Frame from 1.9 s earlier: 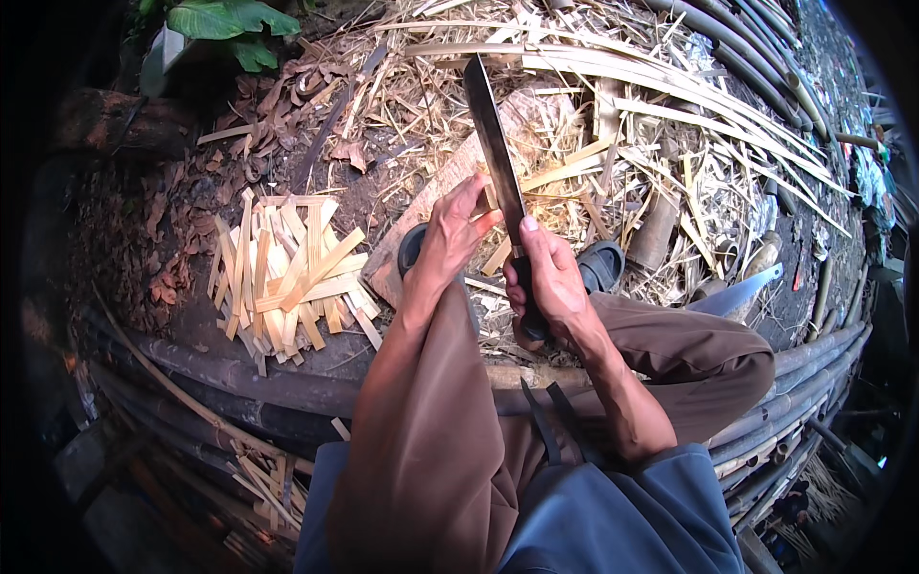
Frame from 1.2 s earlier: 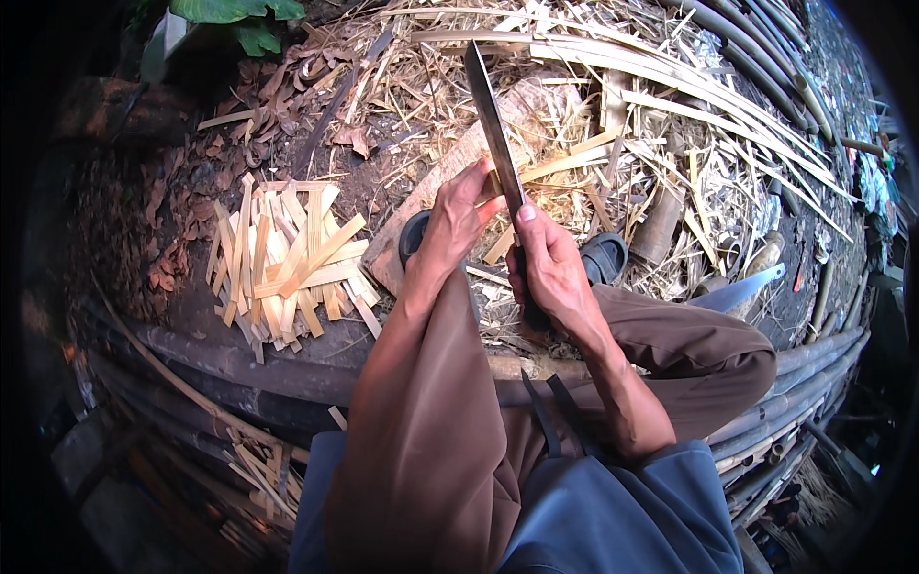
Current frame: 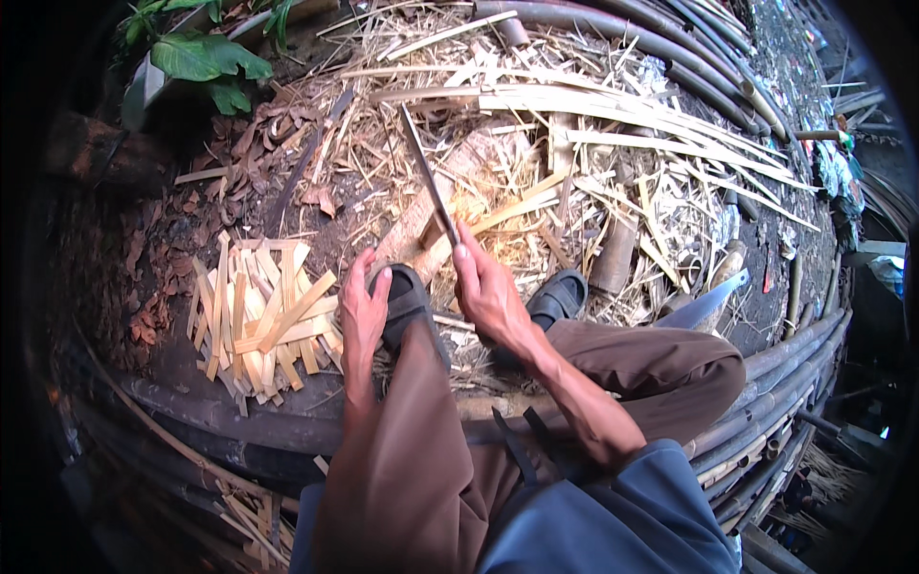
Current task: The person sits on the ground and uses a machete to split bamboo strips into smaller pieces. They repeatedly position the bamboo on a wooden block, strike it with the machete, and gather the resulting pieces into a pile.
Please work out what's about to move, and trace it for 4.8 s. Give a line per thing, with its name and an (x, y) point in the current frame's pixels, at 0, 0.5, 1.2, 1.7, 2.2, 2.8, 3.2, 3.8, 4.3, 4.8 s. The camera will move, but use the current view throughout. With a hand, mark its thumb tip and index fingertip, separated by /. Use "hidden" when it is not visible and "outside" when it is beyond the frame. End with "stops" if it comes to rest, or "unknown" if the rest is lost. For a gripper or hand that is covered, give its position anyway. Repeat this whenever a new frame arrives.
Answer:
machete with black handle: (437, 195) (417, 154) (424, 237) (435, 237) (437, 231) (432, 236) (436, 244) (472, 245) (458, 252) (393, 252)
thick short bamboo slat: (435, 230) (438, 186) (426, 221) (449, 231) (444, 206) (438, 263) (344, 189) stops
thin pale bamboo strip: hidden hidden hidden hidden hidden hidden (472, 160) (425, 149) (387, 197) (386, 228)
left hand: (384, 273)/(366, 251) (371, 269)/(367, 256) (401, 226)/(398, 245) (357, 267)/(367, 278) (370, 271)/(377, 278) (376, 255)/(383, 262) (418, 167)/(405, 155) (430, 185)/(425, 173) (386, 191)/(370, 176) (353, 230)/(365, 234)
right hand: (459, 248)/(466, 219) (458, 244)/(456, 213) (442, 273)/(450, 247) (448, 284)/(458, 273) (449, 281)/(462, 283) (453, 288)/(465, 289) (453, 289)/(467, 287) (486, 291)/(496, 306) (467, 303)/(475, 314) (439, 305)/(453, 308)

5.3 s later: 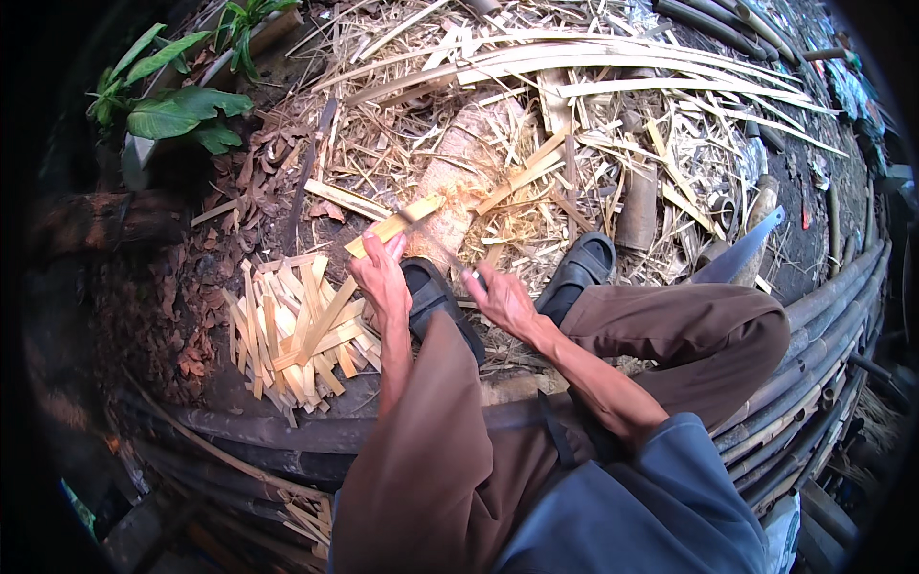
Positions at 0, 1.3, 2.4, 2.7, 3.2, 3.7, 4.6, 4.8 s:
machete with black handle: (435, 243) (465, 232) (458, 234) (471, 237) (511, 220) (481, 216) (460, 250) (456, 249)
thick short bamboo slat: (347, 199) (347, 199) (347, 199) (347, 199) (305, 202) (355, 232) (420, 234) (428, 235)
thin pale bamboo strip: (395, 225) (394, 238) (340, 302) (302, 331) stops
left hand: (369, 231)/(381, 225) (362, 244)/(368, 234) (315, 277)/(310, 264) (320, 253)/(302, 252) (334, 202)/(335, 200) (343, 208)/(342, 195) (370, 236)/(399, 230) (374, 238)/(404, 237)
right hand: (467, 276)/(485, 277) (495, 265)/(509, 260) (474, 266)/(475, 259) (501, 284)/(515, 236) (534, 265)/(538, 259) (505, 285)/(510, 255) (487, 291)/(499, 295) (479, 288)/(490, 290)

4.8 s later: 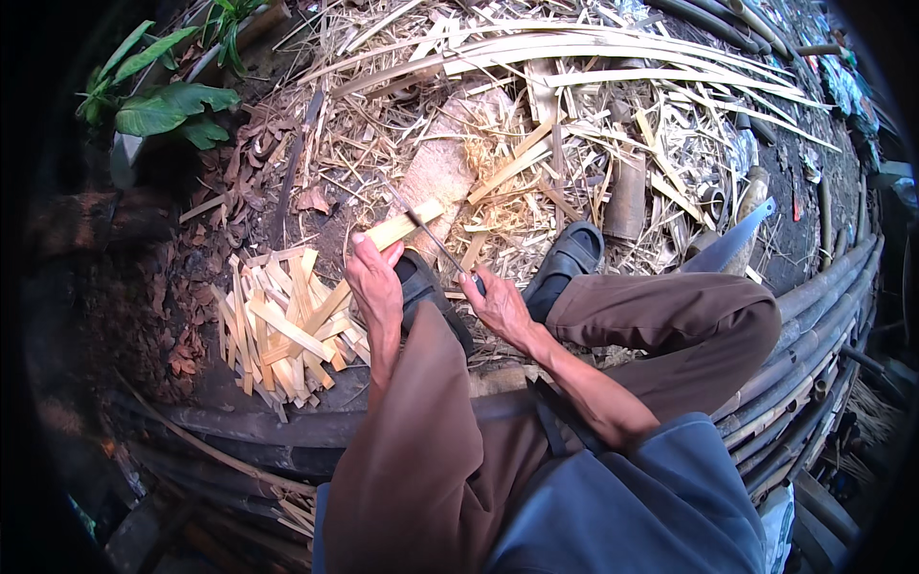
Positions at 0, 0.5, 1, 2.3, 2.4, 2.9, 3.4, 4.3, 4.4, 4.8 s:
machete with black handle: (437, 241) (444, 228) (431, 219) (449, 180) (450, 162) (479, 145) (449, 190) (442, 200) (438, 198) (429, 175)
thick short bamboo slat: (401, 227) (384, 214) (365, 234) (413, 205) (383, 204) (343, 217) (427, 203) (438, 202) stops
left hand: (353, 233)/(384, 231) (330, 215)/(350, 209) (368, 224)/(364, 211) (376, 189)/(414, 188) (352, 195)/(389, 195) (318, 213)/(345, 200) (411, 199)/(437, 200) (429, 198)/(448, 199) stops
right hand: (460, 279)/(472, 282) (469, 270)/(479, 273) (465, 270)/(485, 258) (460, 240)/(465, 199) (459, 224)/(475, 173) (440, 191)/(438, 177) (473, 215)/(466, 241) (464, 214)/(464, 256) (461, 216)/(456, 249) (462, 225)/(450, 205)

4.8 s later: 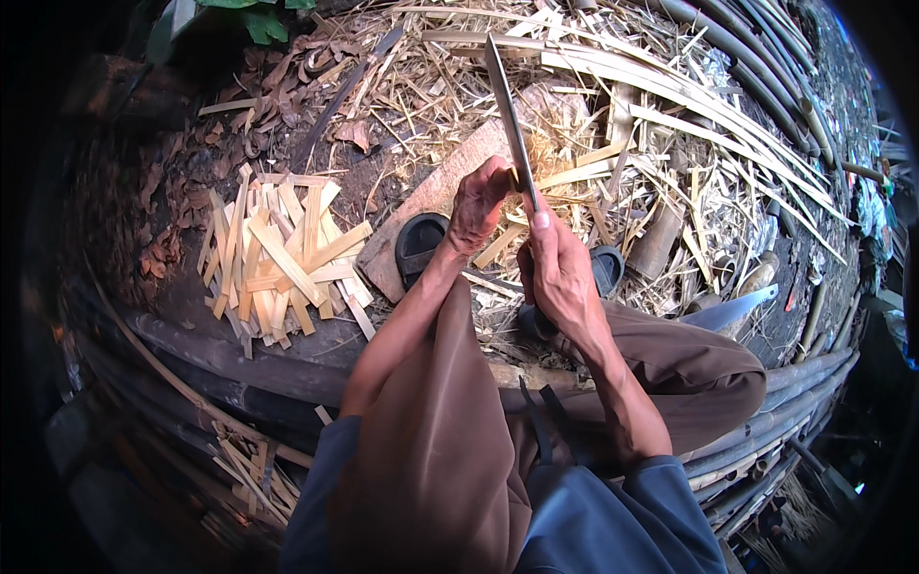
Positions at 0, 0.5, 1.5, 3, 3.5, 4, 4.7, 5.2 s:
machete with black handle: (520, 155) (509, 141) (457, 160) (476, 207) (521, 197) (472, 202) (445, 194) (499, 194)
thick short bamboo slat: (513, 179) (506, 176) (475, 181) (471, 190) (433, 199) stops
thin yellowish bamboo strip: hidden hidden hidden (507, 141) (438, 144) (450, 158) (448, 161) (442, 152)
left hand: (508, 171)/(517, 184) (501, 167)/(510, 173) (489, 191)/(448, 136) (528, 116)/(507, 109) (387, 136)/(386, 146) (401, 151)/(415, 160) (410, 157)/(416, 170) (390, 140)/(406, 137)
right hand: (540, 216)/(524, 191) (533, 213)/(520, 176) (491, 218)/(508, 180) (506, 246)/(515, 232) (522, 274)/(539, 260) (480, 243)/(488, 248) (482, 242)/(489, 245) (514, 234)/(504, 256)

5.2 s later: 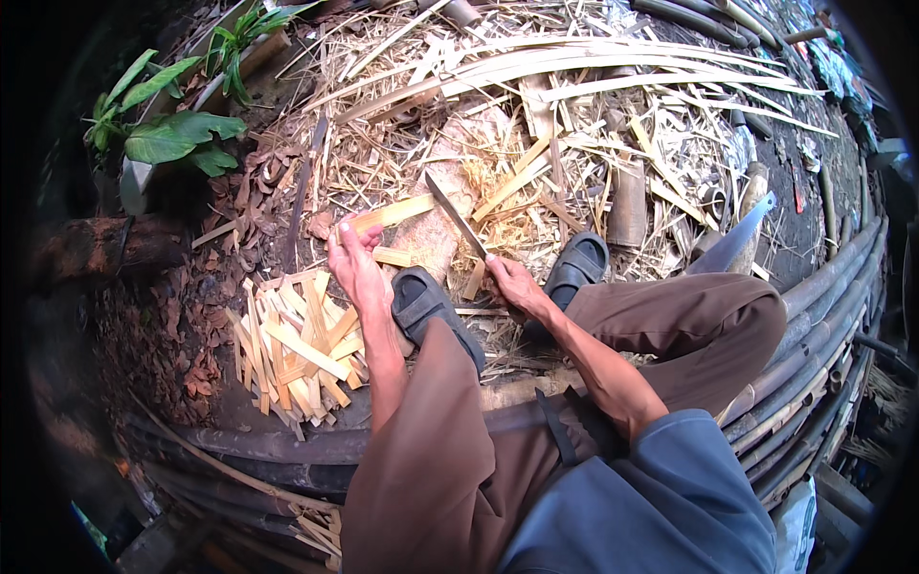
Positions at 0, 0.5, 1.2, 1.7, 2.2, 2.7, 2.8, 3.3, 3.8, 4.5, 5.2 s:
machete with black handle: (462, 227) (419, 253) (408, 249) (450, 245) (465, 235) (490, 221) (511, 211) (404, 275) (439, 265) (466, 245) (445, 221)
thick short bamboo slat: (391, 257) (391, 257) (391, 257) (391, 257) (391, 257) (351, 243) (359, 239) (403, 259) (412, 263) (374, 247) (434, 236)
thin yellowish bamboo strip: (389, 214) (397, 229) (397, 228) (394, 229) (296, 310) hidden hidden hidden hidden hidden hidden
left hand: (340, 223)/(356, 214) (362, 239)/(364, 236) (360, 241)/(362, 232) (372, 236)/(373, 229) (289, 342)/(267, 347) (350, 238)/(329, 237) (362, 235)/(342, 235) (362, 263)/(372, 252) (387, 261)/(394, 261) (379, 236)/(385, 217) (433, 229)/(442, 214)
right hand: (489, 258)/(489, 280) (453, 283)/(465, 279) (458, 283)/(475, 286) (481, 274)/(493, 280) (494, 264)/(503, 273) (511, 253)/(517, 269) (523, 250)/(525, 260) (451, 314)/(467, 310) (470, 305)/(486, 306) (491, 283)/(499, 294) (469, 246)/(470, 274)

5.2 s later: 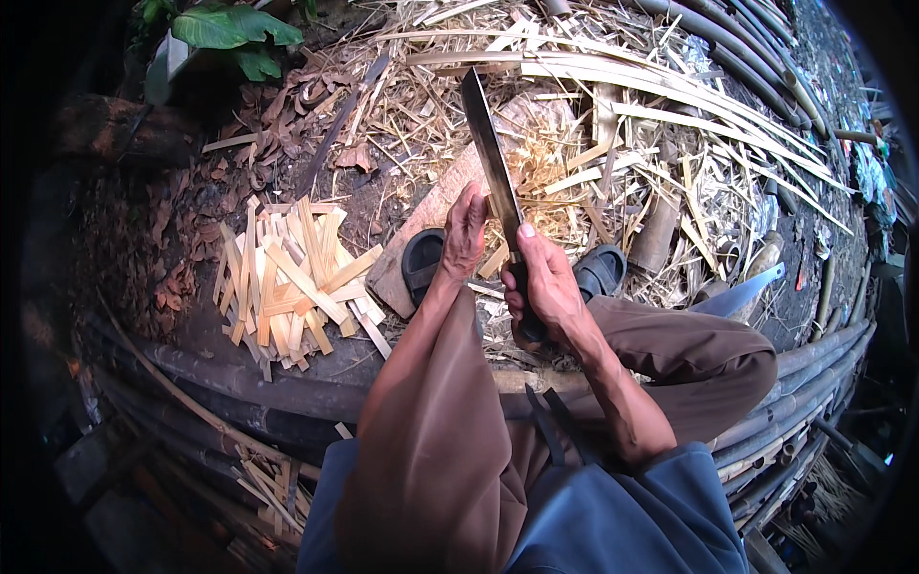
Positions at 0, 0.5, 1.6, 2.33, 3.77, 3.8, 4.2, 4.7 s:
machete with black handle: (504, 194) (506, 198) (502, 160) (492, 162) (478, 185) (471, 180) (502, 195) (491, 200)
thick short bamboo slat: (488, 205) (490, 205) (494, 192) (470, 207) (494, 210) (495, 212) (515, 243) (508, 239)
left hand: (478, 198)/(485, 188) (480, 193)/(494, 201) (498, 186)/(494, 196) (421, 197)/(433, 183) (503, 237)/(468, 190) (517, 244)/(476, 185) (562, 258)/(555, 240) (544, 260)/(540, 247)
right hand: (523, 227)/(511, 254) (524, 227)/(516, 258) (520, 232)/(511, 199) (516, 229)/(511, 202) (507, 237)/(503, 226) (503, 239)/(500, 226) (510, 262)/(509, 247) (511, 276)/(511, 268)

